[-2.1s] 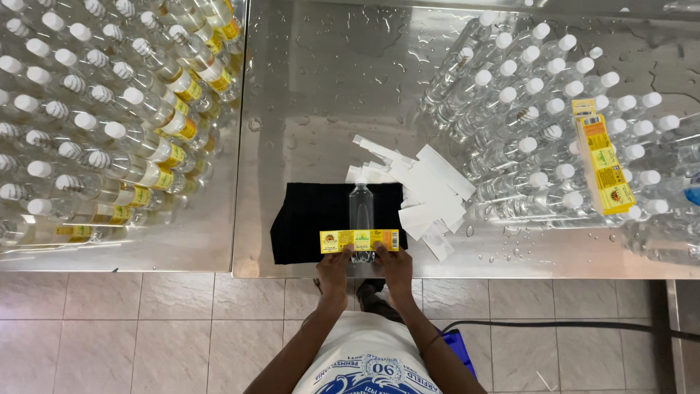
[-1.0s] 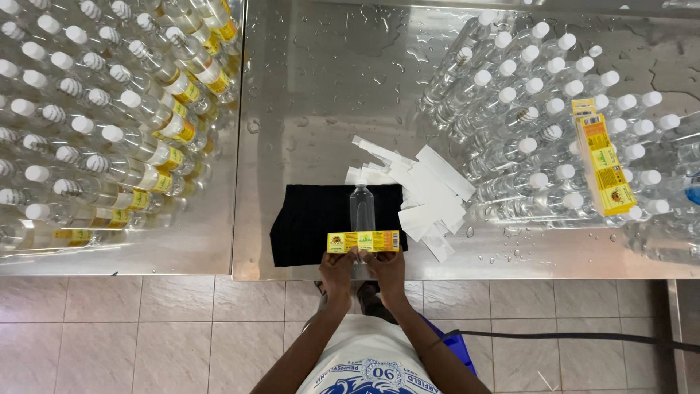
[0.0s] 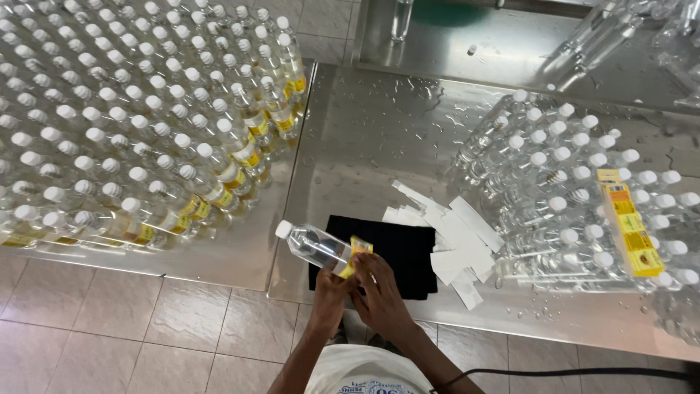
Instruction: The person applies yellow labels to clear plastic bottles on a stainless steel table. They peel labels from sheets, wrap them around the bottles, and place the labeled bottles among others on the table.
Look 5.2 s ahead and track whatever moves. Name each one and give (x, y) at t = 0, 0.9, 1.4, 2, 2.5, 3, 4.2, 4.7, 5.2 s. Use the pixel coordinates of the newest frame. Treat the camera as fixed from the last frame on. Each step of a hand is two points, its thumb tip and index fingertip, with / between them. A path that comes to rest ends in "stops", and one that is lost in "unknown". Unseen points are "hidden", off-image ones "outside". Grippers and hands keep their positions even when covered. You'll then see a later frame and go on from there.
clear plastic bottle with white cap: (320, 248) (147, 253) hidden hidden hidden hidden (140, 232) stops
yellow bottle label: (354, 257) (169, 255) hidden hidden hidden hidden (161, 238) stops
clear plastic bottle with white cap: (533, 240) (533, 240) (533, 240) (533, 240) (524, 245) (393, 255) (386, 247) stops
yellow bottle label: (632, 228) (632, 228) (632, 228) (626, 235) (618, 242) (437, 219) (339, 230) (367, 247) (395, 253)
left hand: (363, 273)/(359, 255) (182, 247)/(142, 258) unknown
right hand: (352, 287)/(356, 261) (411, 291)/(420, 272) (560, 282)/(569, 274) (638, 264)/(655, 258) (639, 282)/(631, 276) (467, 243)/(459, 237) (365, 255)/(367, 246) (367, 259)/(372, 233) (391, 265)/(397, 241)

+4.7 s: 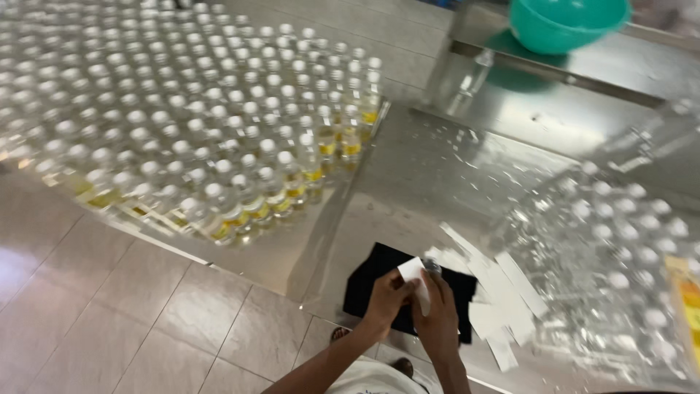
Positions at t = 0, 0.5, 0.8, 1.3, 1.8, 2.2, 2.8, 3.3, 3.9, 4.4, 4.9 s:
yellow bottle label: (417, 283) (448, 296) (456, 299) (476, 331) (499, 348) (501, 345) (509, 302) (488, 304) (443, 306) (442, 290) (441, 324)
left hand: (415, 281)/(417, 277) (430, 286)/(435, 281) (435, 288)/(437, 282) (458, 295)/(457, 289) (494, 309)/(493, 304) (515, 311)/(513, 301) (476, 307)/(464, 294) (467, 306)/(460, 290) (438, 297)/(436, 288) (407, 277)/(403, 268) (446, 294)/(447, 279)
right hand: (413, 294)/(424, 271) (441, 306)/(452, 284) (449, 309)/(459, 286) (481, 314)/(484, 296) (509, 314)/(501, 310) (508, 316)/(501, 316) (546, 316)/(558, 313) (474, 313)/(487, 294) (439, 306)/(442, 290) (468, 322)/(458, 322) (485, 316)/(485, 303)

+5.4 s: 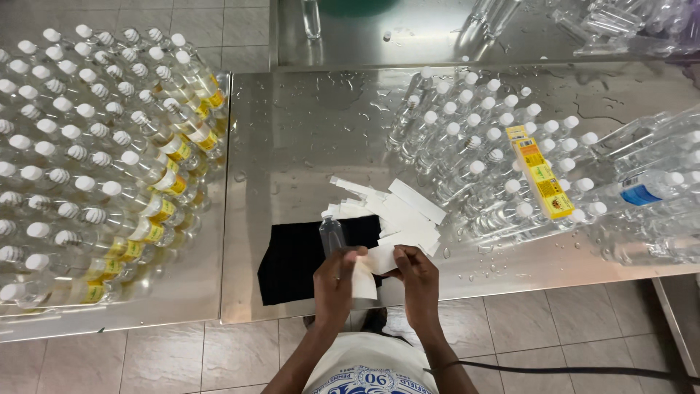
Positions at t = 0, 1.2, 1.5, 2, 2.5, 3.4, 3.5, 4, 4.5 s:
yellow bottle label: (374, 265) (489, 234) (522, 240) (451, 240) (338, 240) (330, 263) (330, 263) (333, 261) (346, 256)
white label backing strip: (363, 285) (393, 225) (407, 221) stops
left hand: (348, 255)/(363, 248) (369, 212)/(373, 212) (386, 195)/(375, 190) (415, 249)/(415, 244) (332, 255)/(337, 258) (333, 277)/(336, 281) (333, 277)/(337, 282) (335, 278)/(336, 283) (342, 282)/(329, 270)
right hand: (399, 253)/(392, 252) (496, 253)/(494, 253) (529, 256)/(531, 266) (451, 244)/(455, 254) (359, 266)/(350, 269) (351, 267)/(356, 268) (351, 268)/(356, 269) (354, 268)/(357, 270) (341, 274)/(359, 266)

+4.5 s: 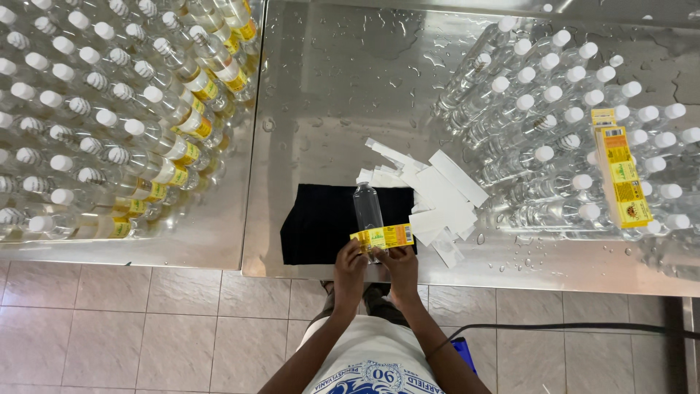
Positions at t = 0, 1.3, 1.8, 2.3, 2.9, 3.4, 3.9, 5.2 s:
clear plastic bottle with white cap: (369, 217) (165, 230) hidden hidden hidden hidden (111, 229) (111, 229)
yellow bottle label: (382, 238) (180, 236) hidden hidden hidden hidden (134, 230) (134, 230)
clear plastic bottle with white cap: (515, 170) (515, 170) (515, 170) (515, 170) (509, 165) (386, 222) (369, 222) (369, 222)
yellow bottle label: (625, 176) (625, 176) (625, 176) (621, 174) (635, 200) (475, 218) (404, 209) (320, 235)
left hand: (368, 254)/(355, 238) (197, 230)/(157, 225) (138, 205)/(117, 219) (240, 210)/(219, 227) (516, 175)/(500, 147) (396, 201)/(381, 201) (348, 202)/(358, 199) (309, 227)/(316, 226)
right hand: (367, 245)/(386, 238) (331, 239)/(331, 219) (466, 243)/(475, 232) (617, 203)/(644, 205) (642, 236)/(635, 233) (499, 241)/(488, 235) (422, 229)/(420, 220) (324, 249)/(327, 223)

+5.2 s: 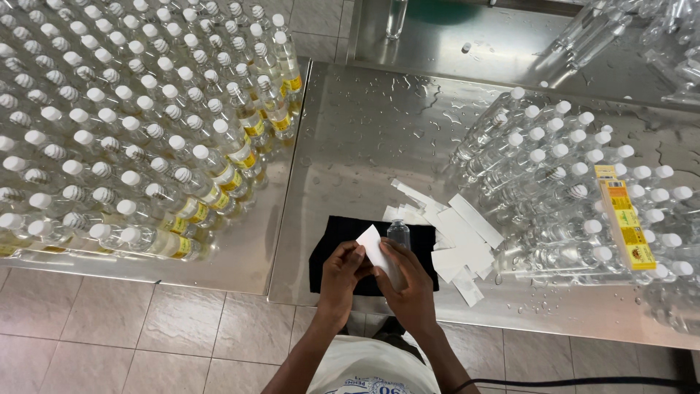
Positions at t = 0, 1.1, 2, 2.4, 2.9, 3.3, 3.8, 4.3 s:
yellow bottle label: (378, 254) (390, 335) (462, 324) (422, 333) (356, 356) (322, 325) (309, 258) (316, 279)
left hand: (361, 249)/(366, 249) (376, 290)/(359, 276) (426, 285)/(423, 269) (396, 293)/(393, 275) (335, 310)/(332, 292) (305, 289)/(308, 283) (322, 281)/(324, 270) (292, 262)/(298, 248)
right hand: (377, 269)/(381, 245) (385, 277)/(377, 277) (432, 275)/(422, 274) (402, 282)/(394, 279) (342, 297)/(338, 299) (320, 286)/(319, 285) (346, 222)/(345, 225) (326, 242)/(324, 239)

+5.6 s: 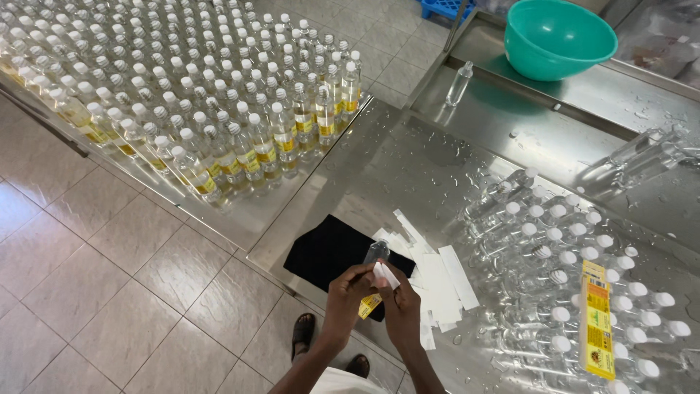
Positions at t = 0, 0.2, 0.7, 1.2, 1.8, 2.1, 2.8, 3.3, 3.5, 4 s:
yellow bottle label: (375, 293) (381, 299) (387, 302) (391, 301) (351, 244) (351, 233) (369, 257) (368, 283) (366, 287) (365, 289)
white label backing strip: hidden hidden hidden (400, 288) (438, 299) (439, 288) stops
left hand: (371, 276)/(378, 267) (384, 286)/(385, 272) (386, 288)/(393, 276) (390, 286)/(397, 275) (333, 238)/(336, 231) (342, 228)/(346, 225) (355, 266)/(360, 266) (358, 282)/(353, 287) (358, 284)/(351, 291) (356, 291)/(346, 286)
right hand: (382, 280)/(381, 262) (389, 287)/(385, 271) (398, 282)/(387, 278) (405, 276)/(399, 275) (484, 303)/(481, 298) (380, 275)/(398, 261) (378, 267)/(379, 269) (376, 288)/(375, 294) stops

